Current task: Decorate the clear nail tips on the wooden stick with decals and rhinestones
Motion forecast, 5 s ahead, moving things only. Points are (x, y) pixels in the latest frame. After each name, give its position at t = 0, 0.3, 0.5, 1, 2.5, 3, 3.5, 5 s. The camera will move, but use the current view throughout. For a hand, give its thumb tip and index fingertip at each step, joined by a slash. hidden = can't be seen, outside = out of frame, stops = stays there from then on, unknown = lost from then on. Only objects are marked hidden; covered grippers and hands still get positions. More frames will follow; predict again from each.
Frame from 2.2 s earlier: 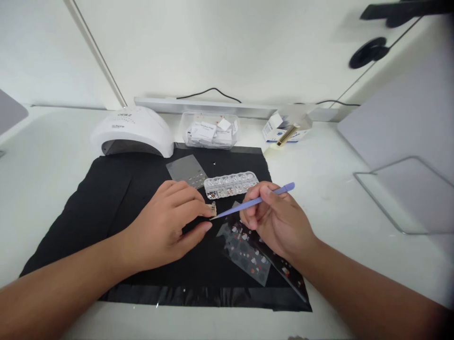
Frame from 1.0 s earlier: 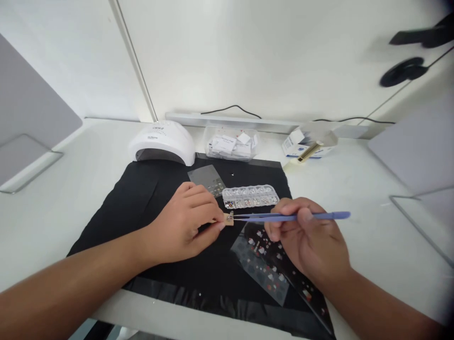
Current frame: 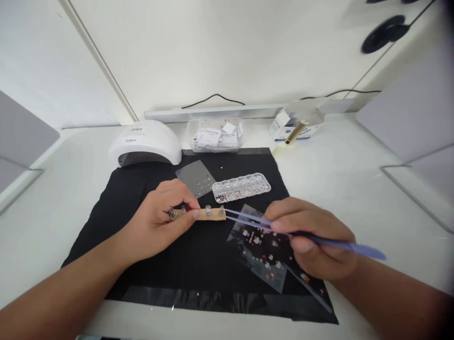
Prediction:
purple tweezers: (302, 235) (285, 268) (286, 274) (286, 274) (287, 280) (286, 279) (286, 280) (270, 220)
left hand: (195, 207)/(196, 213) (203, 229)/(200, 239) (206, 228)/(206, 237) (210, 232)/(209, 242) (215, 241)/(217, 245) (217, 242)/(215, 245) (217, 245)/(215, 248) (200, 218)/(208, 216)
right hand: (296, 241)/(271, 227) (328, 317)/(276, 291) (320, 325)/(281, 301) (322, 319)/(280, 293) (314, 322)/(281, 291) (319, 323)/(284, 292) (318, 325)/(285, 294) (260, 222)/(244, 221)

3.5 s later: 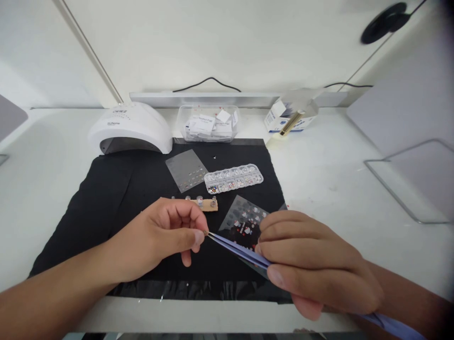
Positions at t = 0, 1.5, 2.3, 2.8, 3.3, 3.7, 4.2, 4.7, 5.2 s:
purple tweezers: (277, 270) (262, 211) (262, 210) (270, 206) (275, 198) (277, 198) stops
left hand: (207, 236)/(205, 240) (190, 209)/(198, 207) (191, 211)/(200, 208) (192, 208)/(201, 209) (195, 209)/(199, 212) (197, 208)/(201, 211) stops
right hand: (309, 316)/(275, 283) (252, 212)/(235, 212) (252, 213)/(236, 212) (263, 206)/(245, 203) (275, 195)/(258, 193) (275, 195)/(256, 194) (277, 194)/(260, 193) stops

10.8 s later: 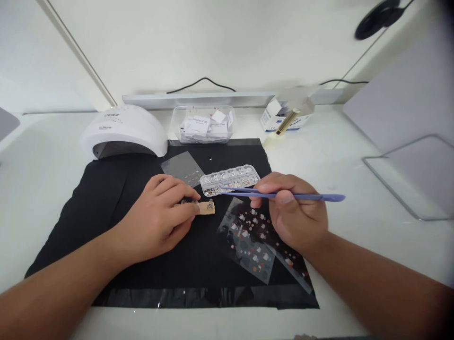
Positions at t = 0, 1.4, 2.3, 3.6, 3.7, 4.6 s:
purple tweezers: (279, 195) (281, 191) (280, 175) (289, 175) stops
left hand: (191, 210)/(198, 214) (182, 206)/(177, 213) (174, 210)/(188, 200) (181, 215)/(194, 210) (181, 216)/(194, 211) (184, 215)/(199, 209)
right hand: (278, 191)/(261, 189) (282, 186)/(266, 185) (280, 171)/(266, 171) (275, 178)/(272, 169) stops

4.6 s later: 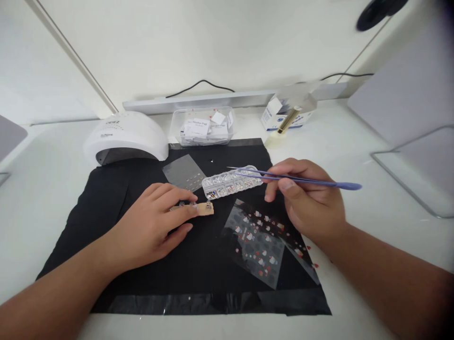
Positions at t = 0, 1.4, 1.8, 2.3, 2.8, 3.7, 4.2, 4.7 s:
purple tweezers: (293, 179) (284, 188) (273, 197) (257, 192) stops
left hand: (187, 219)/(201, 213) (184, 219)/(189, 210) (180, 214)/(184, 204) (181, 215)/(185, 206) (182, 215)/(187, 207) stops
right hand: (278, 178)/(272, 172) (261, 187)/(253, 188) (254, 196)/(245, 197) (243, 192)/(236, 193) stops

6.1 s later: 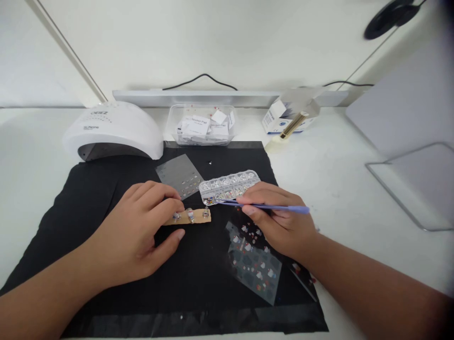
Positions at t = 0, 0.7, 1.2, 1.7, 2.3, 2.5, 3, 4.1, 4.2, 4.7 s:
purple tweezers: (261, 206) (268, 208) (279, 202) (270, 200) (255, 211) (254, 211) (255, 211) (269, 205) (271, 205) (274, 198)
left hand: (177, 225)/(183, 216) (178, 224)/(183, 214) (178, 224)/(182, 214) (186, 227)/(193, 219) (195, 229)/(200, 223) (196, 227)/(200, 223) (196, 226)/(196, 232) (194, 230)/(193, 233) (195, 232)/(194, 236) (194, 233)/(194, 238)
right hand: (245, 202)/(236, 204) (248, 204)/(239, 205) (260, 201)/(252, 198) (270, 197)/(262, 193) (262, 206)/(252, 204) (261, 206)/(251, 204) (260, 209)/(251, 207) (264, 205)/(258, 198) (263, 204)/(258, 197) (266, 197)/(260, 192)

